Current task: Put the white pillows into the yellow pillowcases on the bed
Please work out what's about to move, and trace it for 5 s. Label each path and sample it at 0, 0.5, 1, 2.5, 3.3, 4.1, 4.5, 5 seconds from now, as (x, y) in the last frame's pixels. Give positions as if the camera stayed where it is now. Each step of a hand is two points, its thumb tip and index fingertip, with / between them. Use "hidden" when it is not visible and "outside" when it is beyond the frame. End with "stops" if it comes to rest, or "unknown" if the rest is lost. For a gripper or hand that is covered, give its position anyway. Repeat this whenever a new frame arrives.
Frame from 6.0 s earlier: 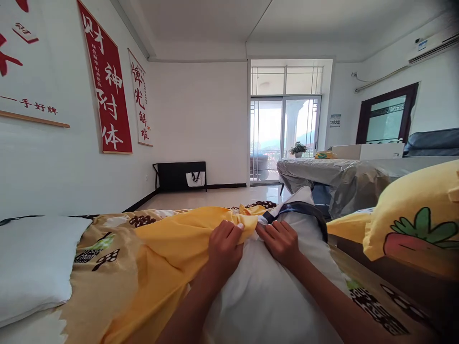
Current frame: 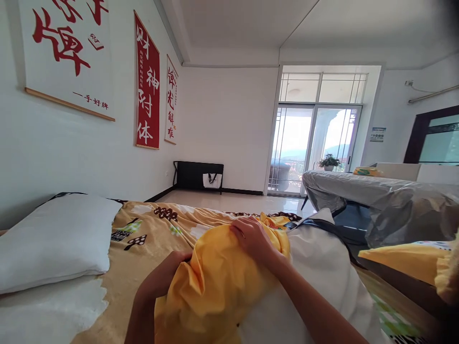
yellow pillowcase: (219, 277) (215, 270) (219, 271) (212, 277) (215, 283) (214, 269) (218, 275) (216, 281)
right hand: (232, 224)/(233, 233) (242, 215)/(240, 220) (200, 255)/(200, 258) (202, 270)/(209, 278) (205, 247)/(202, 252) (240, 221)/(242, 229) (210, 245)/(199, 238) (212, 251)/(211, 254)

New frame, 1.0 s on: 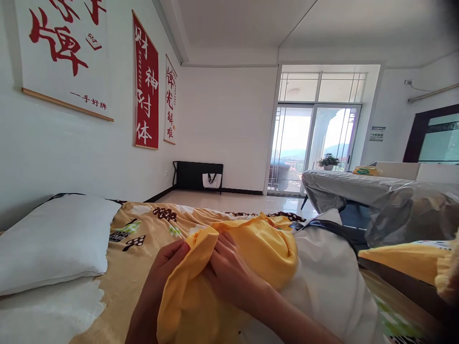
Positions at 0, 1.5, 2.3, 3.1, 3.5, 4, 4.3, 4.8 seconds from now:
yellow pillowcase: (219, 272) (212, 279) (215, 285) (214, 270) (218, 277) (216, 283) stops
left hand: (192, 247)/(190, 255) (170, 249)/(165, 265) (203, 257)/(205, 250) (193, 246)/(189, 245) (190, 255)/(192, 252) (189, 262)/(188, 258) (190, 263)/(186, 265) (186, 263)/(187, 260)
right hand: (200, 256)/(199, 260) (202, 272)/(209, 280) (205, 248)/(201, 253) (240, 221)/(242, 229) (210, 246)/(199, 239) (211, 252)/(211, 255) (205, 246)/(211, 244) (217, 239)/(214, 238)

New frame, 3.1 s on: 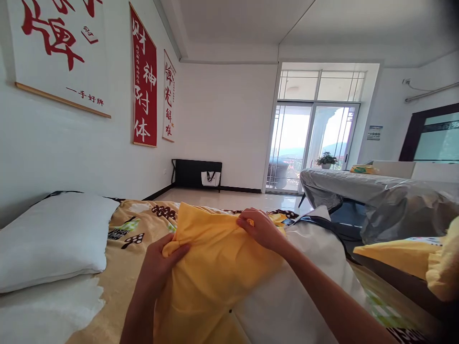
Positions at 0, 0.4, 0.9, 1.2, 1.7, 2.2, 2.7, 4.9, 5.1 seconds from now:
yellow pillowcase: (212, 268) (215, 274) (214, 280) (212, 279) (213, 281) (212, 284) (214, 275) stops
left hand: (191, 244)/(188, 243) (188, 253)/(190, 250) (187, 260)/(186, 256) (188, 260)/(184, 263) (184, 261)/(185, 258) (188, 261)/(192, 245) (183, 245)/(185, 243) (186, 249)/(187, 246) (197, 260)/(197, 270)
right hand: (238, 219)/(240, 227) (208, 244)/(197, 237) (209, 250)/(209, 253) (202, 244)/(208, 241) (215, 237)/(212, 236) (197, 246)/(189, 239) (215, 215)/(219, 227) (204, 263)/(208, 269) (205, 266)/(204, 263)

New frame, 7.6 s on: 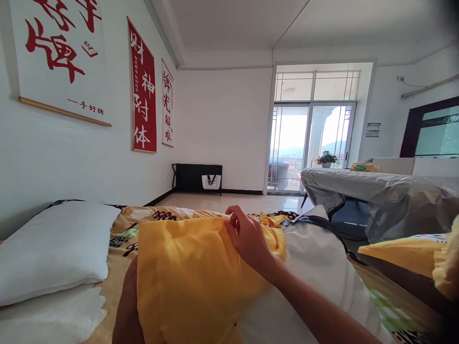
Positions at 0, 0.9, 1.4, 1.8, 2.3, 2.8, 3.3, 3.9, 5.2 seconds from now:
yellow pillowcase: (201, 277) (206, 296) (209, 296) (210, 296) (214, 295) (209, 294) (210, 295) (207, 281) (234, 311)
white pillow with dark band: (310, 282) (310, 282) (310, 282) (310, 282) (310, 282) (310, 282) (310, 282) (310, 282) outside
left hand: (160, 252)/(164, 252) (185, 267)/(187, 272) (179, 269)/(180, 275) (186, 268)/(191, 272) (189, 267)/(194, 274) (185, 249)/(187, 257) (184, 266)/(193, 269) (170, 260)/(168, 260) (222, 237)/(196, 234)
right hand: (225, 226)/(224, 228) (191, 270)/(193, 282) (192, 271)/(199, 279) (194, 274)/(195, 277) (189, 276)/(206, 278) (193, 278)/(207, 277) (193, 273)/(205, 274) (212, 235)/(207, 213) (250, 217)/(245, 218)

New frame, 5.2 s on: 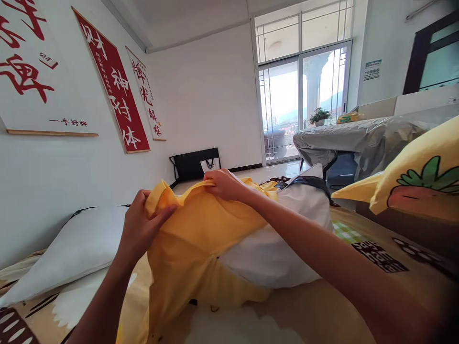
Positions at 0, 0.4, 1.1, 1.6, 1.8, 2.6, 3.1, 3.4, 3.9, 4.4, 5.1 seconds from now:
yellow pillowcase: (194, 244) (187, 249) (184, 254) (183, 246) (184, 256) (178, 240) (186, 234) (181, 222) (189, 230) (186, 233) (187, 257)
white pillow with dark band: (280, 239) (282, 246) (281, 244) (283, 243) (283, 243) (280, 245) (273, 236) (264, 230) (258, 224) (259, 228) (245, 221)
left hand: (173, 203)/(159, 205) (145, 195)/(140, 201) (129, 228)/(122, 225) (119, 218)/(118, 210) (131, 213)/(127, 214) (119, 190)/(118, 196) unknown
right hand: (209, 188)/(208, 189) (209, 190)/(212, 195) (239, 199)/(242, 203) (241, 175)/(248, 179) (223, 209)/(212, 194) (227, 202)/(231, 199) (233, 183)/(236, 188) (231, 181)/(229, 184) (228, 185)/(230, 188) (227, 182)/(236, 184) (236, 251)/(223, 240)

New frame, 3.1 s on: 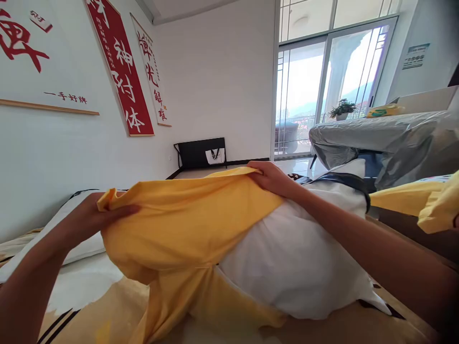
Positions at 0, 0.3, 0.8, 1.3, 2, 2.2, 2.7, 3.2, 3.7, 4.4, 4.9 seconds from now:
yellow pillowcase: (183, 234) (179, 218) (188, 225) (184, 229) (183, 257) (182, 252) (187, 252) (180, 260) (166, 259) (175, 243) (169, 244)
white pillow with dark band: (298, 253) (282, 241) (272, 230) (274, 234) (252, 221) (253, 223) (242, 215) (249, 238) (249, 243) (256, 241) (259, 246)
right hand: (245, 177)/(247, 184) (241, 174)/(238, 178) (235, 178)/(237, 181) (235, 174)/(245, 178) (240, 254)/(225, 240) (248, 251)/(229, 245) (228, 230)/(221, 232) (232, 242)/(228, 243) (225, 216)/(227, 208) (224, 232)/(216, 219) (221, 241)/(214, 236)

